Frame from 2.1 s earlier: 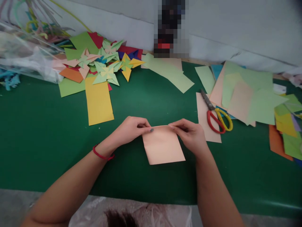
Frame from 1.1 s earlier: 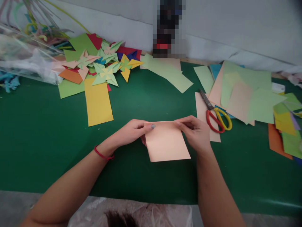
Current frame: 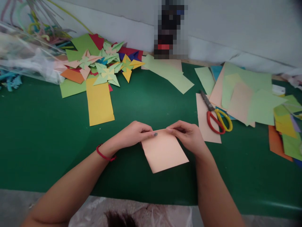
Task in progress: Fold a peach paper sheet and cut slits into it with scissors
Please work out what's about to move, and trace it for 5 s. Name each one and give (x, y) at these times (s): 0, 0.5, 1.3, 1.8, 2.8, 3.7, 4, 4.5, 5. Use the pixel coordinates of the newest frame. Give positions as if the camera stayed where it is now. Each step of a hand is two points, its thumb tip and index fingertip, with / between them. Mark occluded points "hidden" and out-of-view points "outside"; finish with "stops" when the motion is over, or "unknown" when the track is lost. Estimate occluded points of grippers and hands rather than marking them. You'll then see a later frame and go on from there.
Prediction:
peach paper sheet: (165, 150) (167, 144) (166, 141) (166, 139) (168, 135) (163, 128) (165, 126) (166, 124) (168, 122)
left hand: (157, 132)/(147, 141) (153, 125)/(149, 132) (156, 127)/(152, 136) (157, 130)/(154, 132) (157, 128)/(155, 134) (153, 120)/(145, 129) (155, 123)/(152, 127) (154, 122)/(149, 127) (153, 122)/(150, 126)
right hand: (169, 129)/(168, 131) (173, 125)/(172, 126) (174, 123)/(174, 124) (174, 122)/(175, 123) (178, 120)/(179, 121) (179, 117)/(179, 118) (182, 116)/(182, 117) (184, 115)/(183, 117) (187, 114)/(186, 116)

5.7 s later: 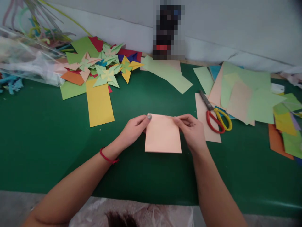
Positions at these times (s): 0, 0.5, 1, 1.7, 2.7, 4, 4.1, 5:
peach paper sheet: (163, 134) (159, 151) (158, 150) (158, 149) (157, 147) (158, 147) (158, 147) (161, 150)
left hand: (153, 118)/(153, 127) (155, 130)/(153, 137) (155, 129)/(155, 136) stops
right hand: (174, 120)/(175, 121) (164, 131)/(163, 133) stops

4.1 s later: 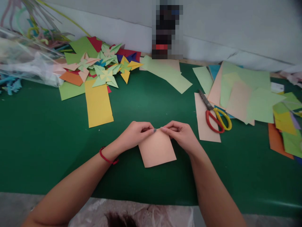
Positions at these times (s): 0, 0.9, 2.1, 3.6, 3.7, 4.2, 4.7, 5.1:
peach paper sheet: (157, 147) (160, 150) (162, 139) (160, 143) (161, 142) (163, 140) (163, 137) (163, 134)
left hand: (154, 130)/(154, 135) (155, 130)/(154, 136) (156, 127)/(153, 135) (150, 121)/(141, 130) (151, 120)/(141, 130) (152, 120)/(142, 131) (154, 125)/(156, 130) (155, 127)/(154, 134)
right hand: (163, 129)/(163, 132) (164, 130)/(163, 132) (173, 121)/(173, 123) (168, 124)/(167, 125) (169, 124)/(169, 125) (172, 122)/(172, 122) (174, 120)/(175, 120) (177, 118)/(177, 119)

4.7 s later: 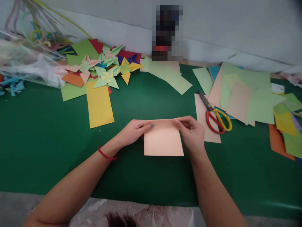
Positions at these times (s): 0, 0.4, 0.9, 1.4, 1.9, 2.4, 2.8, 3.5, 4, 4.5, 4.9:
peach paper sheet: (163, 137) (163, 134) (158, 126) (161, 123) (166, 121) (164, 122) (162, 121) (163, 117) (161, 141) (166, 147) (166, 145)
left hand: (155, 125)/(156, 131) (156, 127)/(154, 134) (149, 118)/(140, 128) (148, 119)/(144, 127) (152, 123)/(148, 127) (155, 125)/(155, 126) (154, 124)/(154, 128) (151, 119)/(152, 124) (152, 133)/(146, 141) (154, 135)/(157, 138) (152, 130)/(159, 123)
right hand: (174, 120)/(175, 121) (177, 119)/(177, 120) (174, 118)/(173, 120) (178, 116)/(178, 119) (183, 114)/(182, 118) (182, 115)/(181, 118) (181, 116)/(181, 117) (181, 115)/(181, 116) (169, 129)/(165, 128) (169, 126)/(163, 126) (171, 124)/(165, 123)

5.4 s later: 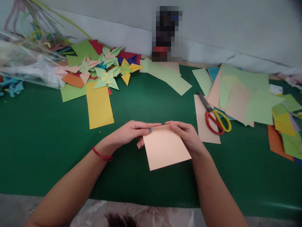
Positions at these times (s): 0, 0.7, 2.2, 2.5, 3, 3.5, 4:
peach paper sheet: (166, 147) (164, 154) (157, 163) (155, 165) (153, 160) (151, 154) (152, 148)
left hand: (151, 132)/(160, 125) (151, 135)/(160, 129) (147, 140)/(158, 137) (148, 141)/(158, 139) (147, 139)/(157, 138) (150, 132)/(154, 132) (154, 131)/(156, 133)
right hand: (171, 126)/(166, 125) (173, 132)/(164, 127) (170, 141)/(162, 136) (169, 142)/(160, 136) (168, 143)/(159, 139) (168, 138)/(160, 136) (160, 134)/(159, 141)

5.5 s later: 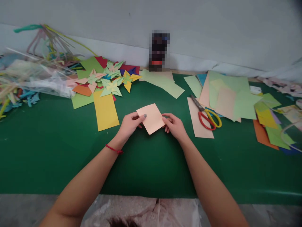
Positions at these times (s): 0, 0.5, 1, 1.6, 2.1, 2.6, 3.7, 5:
peach paper sheet: (151, 119) (150, 119) (148, 123) (157, 119) (165, 113) (164, 114) (155, 125) (170, 110)
left hand: (147, 116)/(147, 116) (148, 118)/(148, 118) (146, 114)/(146, 117) (149, 117)/(147, 120) (142, 111)/(140, 121) (147, 119)/(148, 117) (148, 121)/(148, 120) (150, 118)/(151, 118)
right hand: (163, 118)/(161, 116) (162, 119)/(160, 114) (152, 136)/(152, 116) (158, 136)/(148, 123) (170, 116)/(168, 111) (166, 117)/(166, 114) (158, 128)/(161, 130) (170, 114)/(170, 123)

